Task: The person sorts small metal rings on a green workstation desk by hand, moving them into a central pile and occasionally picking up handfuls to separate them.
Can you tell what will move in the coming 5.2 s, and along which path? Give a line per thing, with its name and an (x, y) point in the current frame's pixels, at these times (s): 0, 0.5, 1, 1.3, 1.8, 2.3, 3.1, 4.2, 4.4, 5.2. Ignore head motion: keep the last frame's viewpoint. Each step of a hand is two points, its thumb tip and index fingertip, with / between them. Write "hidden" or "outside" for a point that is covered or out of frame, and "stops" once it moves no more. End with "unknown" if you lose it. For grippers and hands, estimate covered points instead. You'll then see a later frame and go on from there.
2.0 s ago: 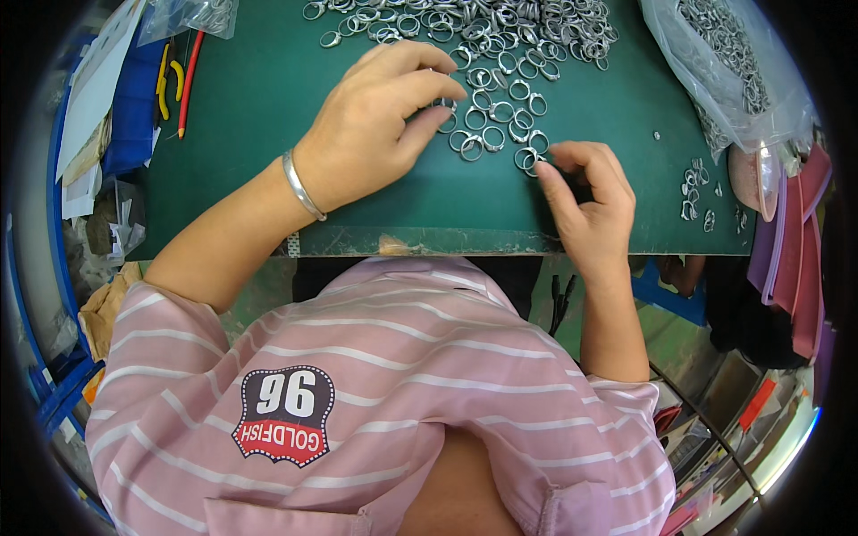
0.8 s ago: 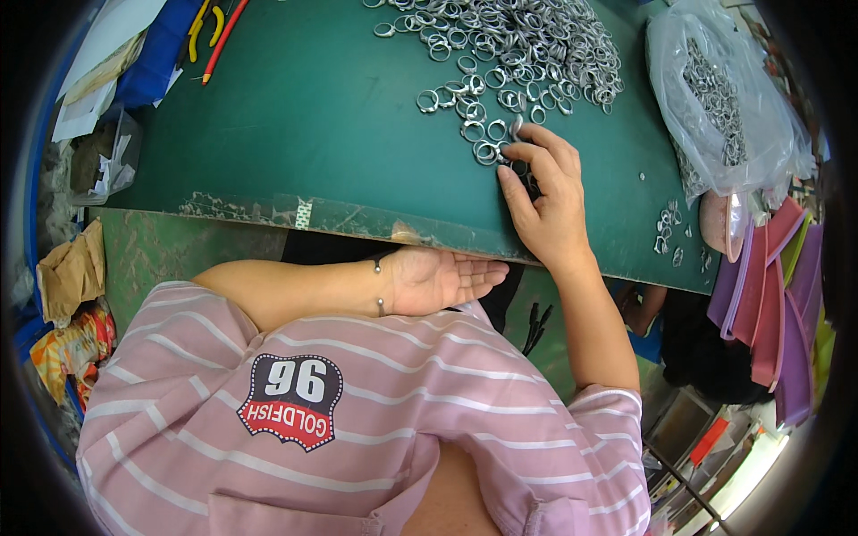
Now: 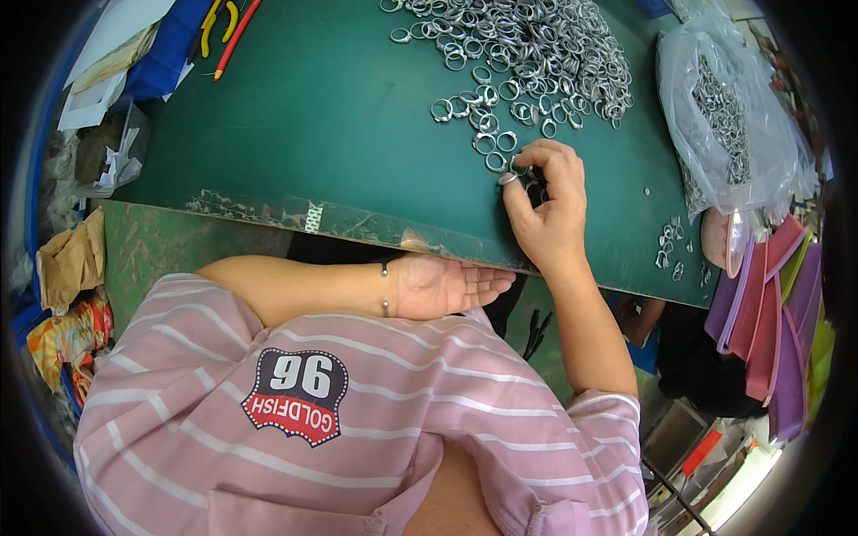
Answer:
first handful of metal rings: (520, 178) (440, 283) (460, 285) (457, 285) (456, 285) (458, 286) (460, 285) (450, 289) (443, 300) (710, 96)
left hand: (480, 243)/(506, 259) (478, 251)/(512, 264) (482, 254)/(510, 273) (479, 255)/(511, 271) (476, 252)/(509, 269) (476, 252)/(512, 269) (476, 249)/(510, 265) (467, 256)/(498, 271) (466, 262)/(487, 286) (729, 68)/(713, 73)
right hand: (508, 178)/(516, 156) (451, 297)/(446, 288) (538, 186)/(536, 150) (564, 208)/(569, 197) (528, 219)/(531, 201) (513, 205)/(530, 186) (491, 225)/(489, 199) (497, 233)/(485, 219) (541, 108)/(543, 78) (550, 162)/(557, 149)

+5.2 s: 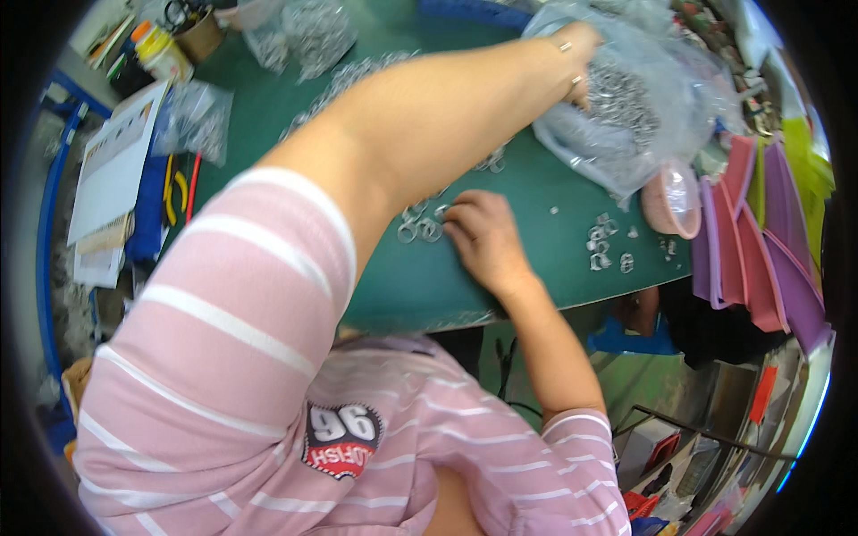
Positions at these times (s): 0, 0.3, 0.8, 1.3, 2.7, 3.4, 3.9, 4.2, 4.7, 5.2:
left hand: (592, 42)/(585, 57) (426, 78)/(432, 77) (388, 248)/(395, 217) (383, 258)/(393, 243) (345, 260)/(356, 237) (345, 260)/(354, 237) (345, 260)/(354, 239) (335, 237)/(342, 220) (362, 196)/(364, 154) (327, 223)/(326, 210)
right hand: (452, 228)/(451, 216) (459, 246)/(466, 236) (413, 246)/(421, 226) (442, 207)/(436, 191) (409, 194)/(397, 183) (393, 215)/(392, 201) (395, 225)/(398, 207) (389, 227)/(393, 205) (378, 188)/(373, 154) (422, 215)/(413, 202)

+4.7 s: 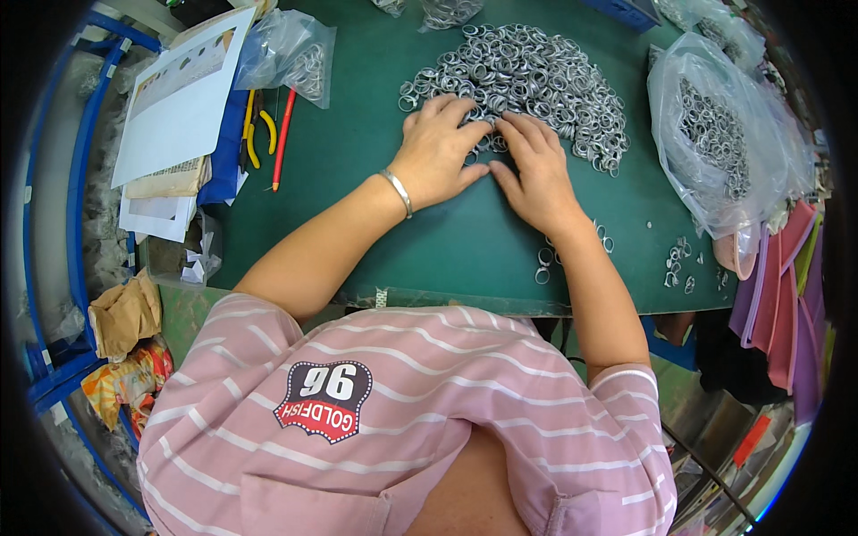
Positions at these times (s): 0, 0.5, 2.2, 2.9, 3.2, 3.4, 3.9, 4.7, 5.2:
second handful of metal rings: hidden (581, 238) (581, 238) (581, 238) (581, 238) (581, 238) (581, 238) (547, 237) (507, 206)
left hand: (477, 165)/(489, 125) (439, 189)/(442, 176) (439, 204)/(447, 176) (442, 197)/(447, 175) (462, 193)/(464, 179) (463, 174)/(467, 165) (497, 184)/(499, 175) (511, 249)/(527, 197) (505, 208)/(505, 190)
right hand: (499, 163)/(503, 129) (538, 200)/(533, 186) (493, 180)/(498, 170) (481, 168)/(486, 160) (496, 191)/(500, 184) (515, 222)/(519, 213) (519, 207)/(513, 183) (531, 291)/(570, 190) (510, 206)/(507, 166)

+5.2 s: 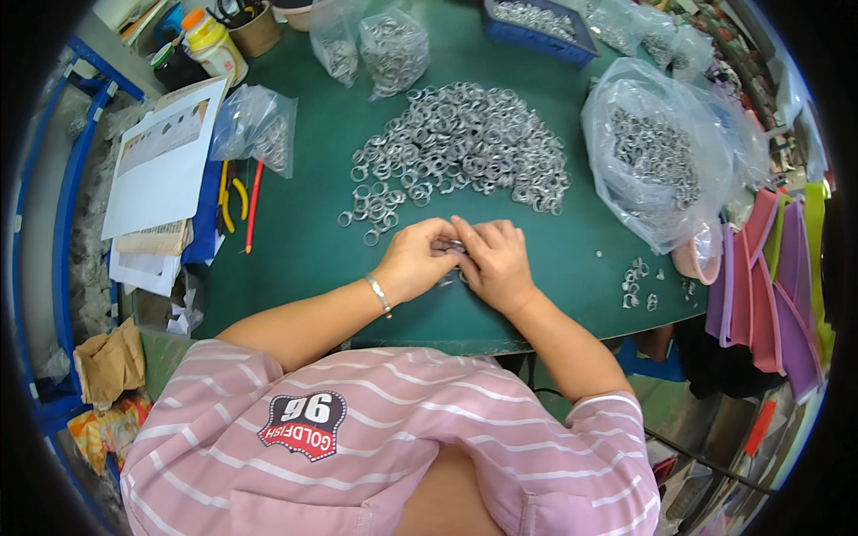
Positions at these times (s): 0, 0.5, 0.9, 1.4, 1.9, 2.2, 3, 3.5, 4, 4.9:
second handful of metal rings: (456, 255) (481, 262) (618, 173) hidden hidden hidden hidden hidden hidden hidden
third handful of metal rings: hidden hidden (480, 261) (481, 261) (443, 273) (433, 271) (486, 277) (489, 284) (462, 275) (459, 279)
left hand: (457, 257)/(456, 240) (461, 288)/(465, 255) (454, 288)/(461, 260) (449, 253)/(462, 231) (420, 285)/(421, 268) (426, 279)/(426, 268) (473, 294)/(481, 266) (471, 285)/(474, 275) (450, 271)/(455, 267) (449, 275)/(457, 267)
right hand: (460, 254)/(452, 219) (477, 235)/(477, 232) (630, 136)/(621, 137) (489, 289)/(500, 219) (442, 272)/(450, 257) (447, 261)/(457, 257) (482, 279)/(496, 258) (481, 295)/(491, 277) (467, 283)/(482, 280) (480, 280)/(487, 272)

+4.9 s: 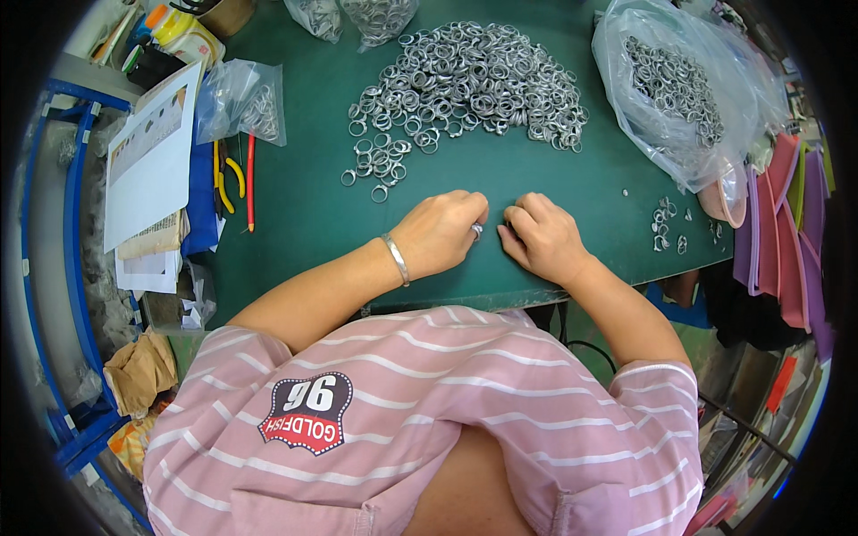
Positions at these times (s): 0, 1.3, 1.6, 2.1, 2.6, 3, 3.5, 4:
large pile of metal rings: (475, 80) (475, 80) (475, 80) (475, 80) (456, 82) (470, 82) (473, 90) (477, 93)
third handful of metal rings: (480, 229) (485, 208) (504, 197) (709, 97) hidden hidden hidden hidden
left hand: (469, 226)/(477, 217) (473, 196)/(487, 181) (461, 175)/(472, 163) (420, 159)/(403, 117) (436, 166)/(411, 120) (476, 209)/(449, 105) (498, 189)/(470, 94) (498, 157)/(469, 67)
right hand: (503, 229)/(510, 220) (486, 155)/(465, 170) (503, 160)/(492, 177) (710, 67)/(706, 65) (462, 61)/(470, 25) (458, 137)/(452, 96) (474, 145)/(472, 95) (465, 108)/(472, 66)

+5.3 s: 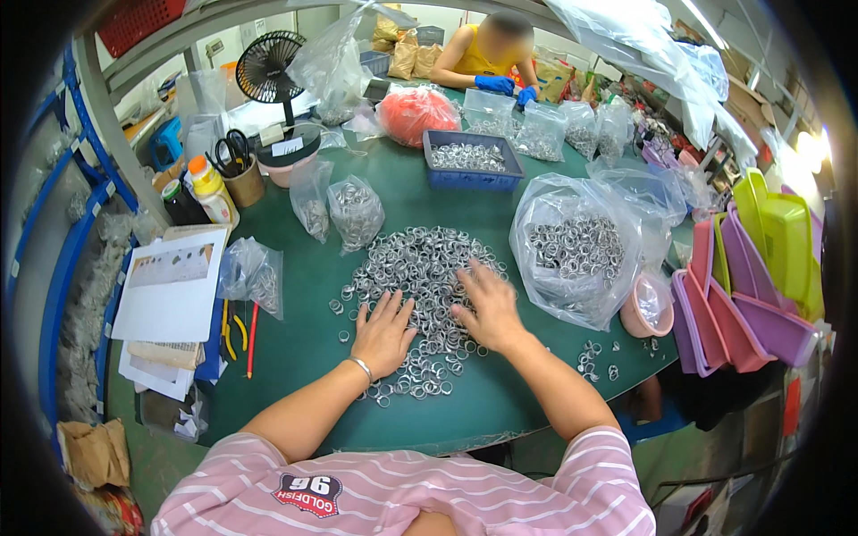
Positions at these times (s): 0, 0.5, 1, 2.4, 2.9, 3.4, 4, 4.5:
large clear plastic bag of rings: (576, 249) (581, 246) (592, 232) (585, 243) stops
left hand: (412, 331)/(409, 301) (415, 331)/(411, 301) (419, 329)/(416, 299) (415, 328)/(411, 298) (413, 335)/(412, 305) (408, 338)/(405, 324) (426, 354)/(426, 308) (408, 382)/(397, 333)
right hand: (457, 308)/(467, 270) (530, 262)/(541, 265) (605, 204)/(615, 215) unknown

